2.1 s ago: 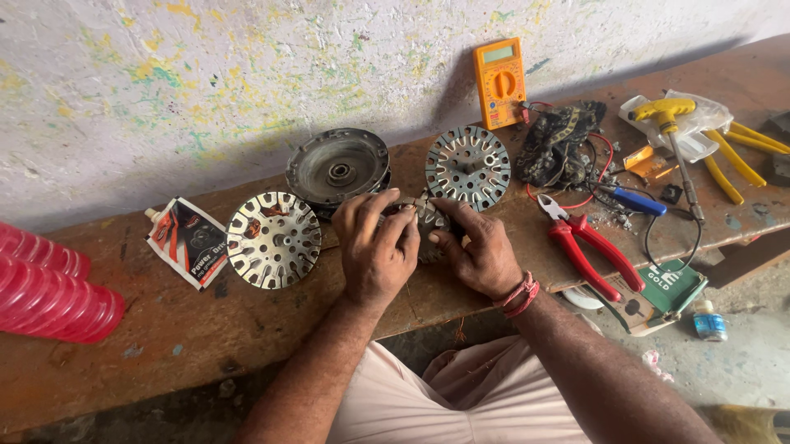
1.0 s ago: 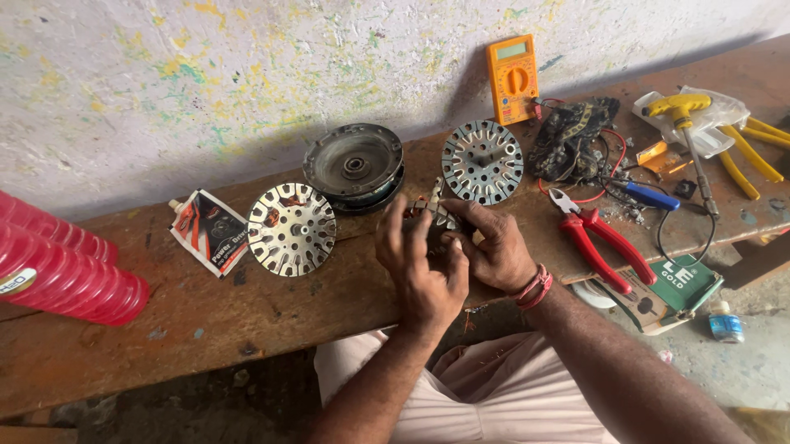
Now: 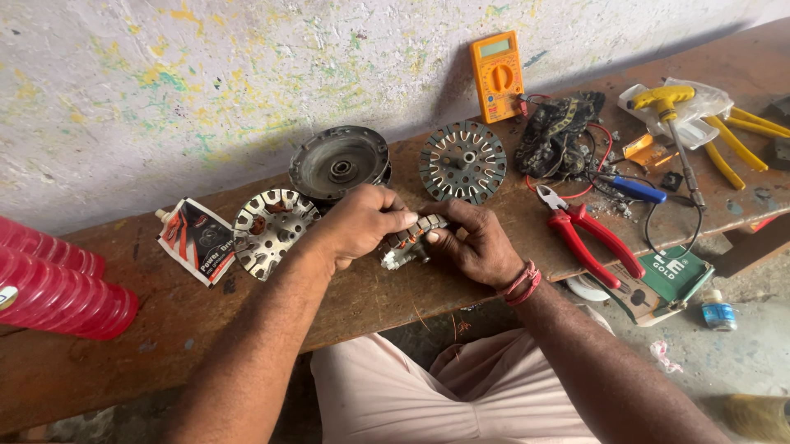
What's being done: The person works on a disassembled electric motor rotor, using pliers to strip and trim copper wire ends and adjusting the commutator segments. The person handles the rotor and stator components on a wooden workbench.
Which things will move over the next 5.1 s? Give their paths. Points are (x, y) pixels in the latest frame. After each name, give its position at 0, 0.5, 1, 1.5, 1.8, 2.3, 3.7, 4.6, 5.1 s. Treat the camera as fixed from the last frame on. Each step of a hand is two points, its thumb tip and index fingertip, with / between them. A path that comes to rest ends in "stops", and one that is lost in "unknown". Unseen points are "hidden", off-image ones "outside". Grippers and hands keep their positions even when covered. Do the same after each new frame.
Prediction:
left hand: (415, 217)/(408, 224) (411, 195)/(410, 211) (416, 204)/(412, 210) (414, 195)/(404, 208) (403, 192)/(402, 204) (411, 212)/(406, 216) (415, 291)/(406, 272) (411, 220)/(420, 205) (394, 210)/(409, 205)
right hand: (427, 237)/(425, 212) (428, 235)/(426, 219) (429, 233)/(428, 221) (428, 233)/(426, 218) (429, 231)/(430, 219) (429, 232)/(431, 220) (439, 227)/(431, 216) (431, 224)/(426, 213) (452, 216)/(456, 203)

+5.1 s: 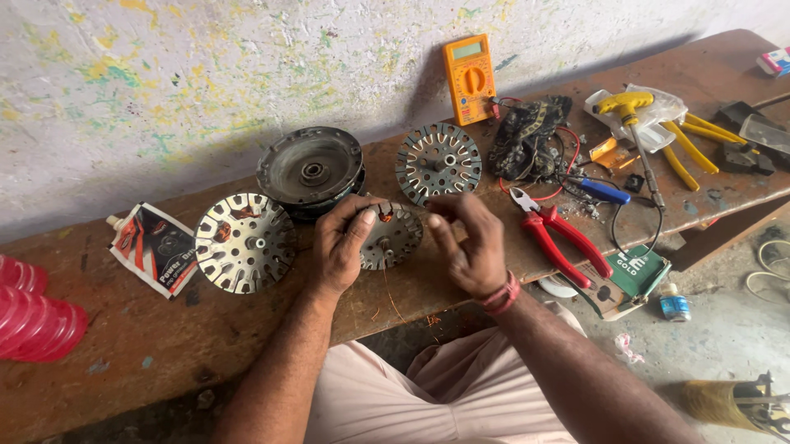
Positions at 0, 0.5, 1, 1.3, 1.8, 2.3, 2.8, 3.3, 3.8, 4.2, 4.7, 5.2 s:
small slotted metal stator disc with shaft: (389, 236) (382, 233) (383, 235) (385, 239) (385, 240) (387, 240) (389, 243) (390, 247) (391, 242) (391, 244) (398, 250) (406, 228)
red-handled pliers: (548, 228) (541, 228) (487, 261) (435, 275) (432, 272) (440, 273) (443, 284) (450, 290) (448, 278) (449, 277) (460, 292) (464, 250)
left hand: (369, 212)/(385, 207) (358, 206)/(376, 203) (367, 210)/(381, 201) (374, 223)/(390, 211) (379, 227)/(393, 212) (382, 229)/(396, 214) (390, 240)/(402, 222) (392, 254)/(404, 234) (387, 237)/(401, 219) (391, 244)/(402, 223) (401, 261)/(413, 236) (391, 233)/(401, 211)
right hand: (430, 219)/(433, 204) (540, 260)/(559, 244) (495, 297)/(485, 281) (449, 311)/(433, 301) (458, 302)/(429, 286) (444, 295)/(431, 288) (445, 320)/(449, 322) (450, 331)/(448, 318) (450, 303)/(449, 296) (459, 289)/(438, 293) (457, 333)/(464, 326) (471, 274)/(477, 245)

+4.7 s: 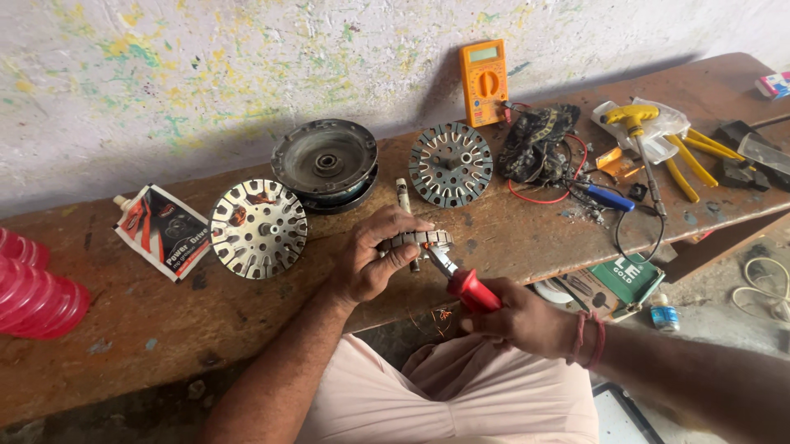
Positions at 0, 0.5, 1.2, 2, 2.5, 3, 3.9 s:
small slotted metal stator disc with shaft: (413, 241) (419, 221) (398, 235) (420, 225) stops
red-handled pliers: (468, 286) (474, 245) (477, 233) (496, 203) (491, 195) (487, 181) (495, 190)
left hand: (417, 251)/(427, 228) (405, 225)/(415, 204) (386, 215)/(395, 193) (423, 206)/(430, 182) (421, 209)/(430, 189) stops
right hand: (465, 326)/(470, 320) (481, 268)/(487, 241) (477, 267)/(471, 254) (529, 229)/(502, 197) (506, 207)/(498, 179) (521, 187)/(496, 164) (530, 192)/(508, 164)

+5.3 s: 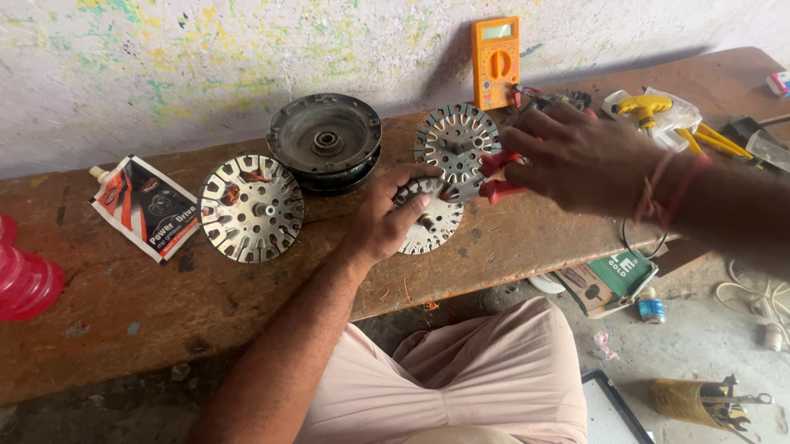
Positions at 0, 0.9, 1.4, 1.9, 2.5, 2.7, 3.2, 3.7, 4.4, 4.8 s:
red-handled pliers: (500, 176) (495, 207) (506, 185) (508, 181) (509, 193) (508, 201) (501, 180) (494, 204) (509, 187) (503, 191)
right hand: (535, 183)/(491, 168) (522, 236)/(529, 209) (534, 190)/(528, 159) (531, 189)/(524, 157) (525, 209)/(515, 187) (525, 232)/(518, 204) (527, 188)/(491, 176) (518, 229)/(510, 200) (547, 200)/(520, 165) (520, 205)/(514, 163)

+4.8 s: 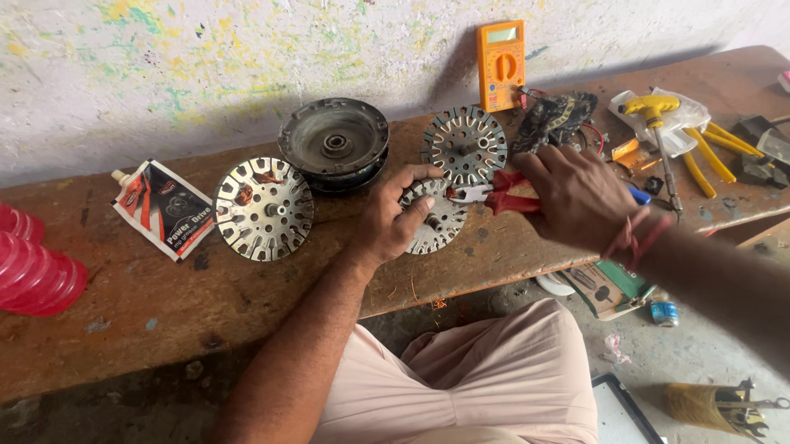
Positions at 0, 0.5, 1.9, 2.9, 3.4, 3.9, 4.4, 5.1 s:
red-handled pliers: (509, 194) (534, 232) (471, 256) (484, 247) (471, 269) (498, 271) (481, 258) (472, 265)
left hand: (432, 203)/(441, 177) (435, 207)/(436, 183) (429, 199)/(431, 181) (433, 202)/(436, 182) (444, 210)/(448, 192) (446, 225)/(454, 209) (437, 211)/(440, 191) (438, 209)/(440, 190)
right hand: (525, 207)/(519, 166) (533, 273)/(541, 244) (495, 285)/(457, 259) (506, 264)/(469, 252) (475, 281)/(450, 292) (489, 309)/(486, 284) (485, 277)/(472, 281) (481, 281)/(459, 271)

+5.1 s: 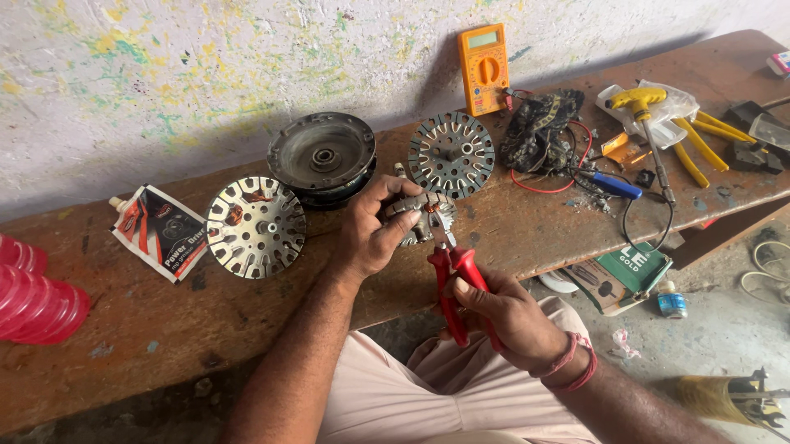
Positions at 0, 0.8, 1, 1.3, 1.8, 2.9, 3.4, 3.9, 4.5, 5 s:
red-handled pliers: (454, 268) (448, 271) (450, 267) (461, 259) (462, 260) (478, 261) (473, 268) (463, 260) (462, 262) (470, 265)
right hand: (463, 284)/(443, 275) (450, 284)/(437, 288) (441, 288)/(442, 298) (458, 299)/(462, 268) (475, 277)/(447, 278) (472, 302)/(483, 280) (477, 292)/(462, 293) (464, 282)/(453, 287) (477, 271)/(451, 269) (461, 297)/(462, 288)

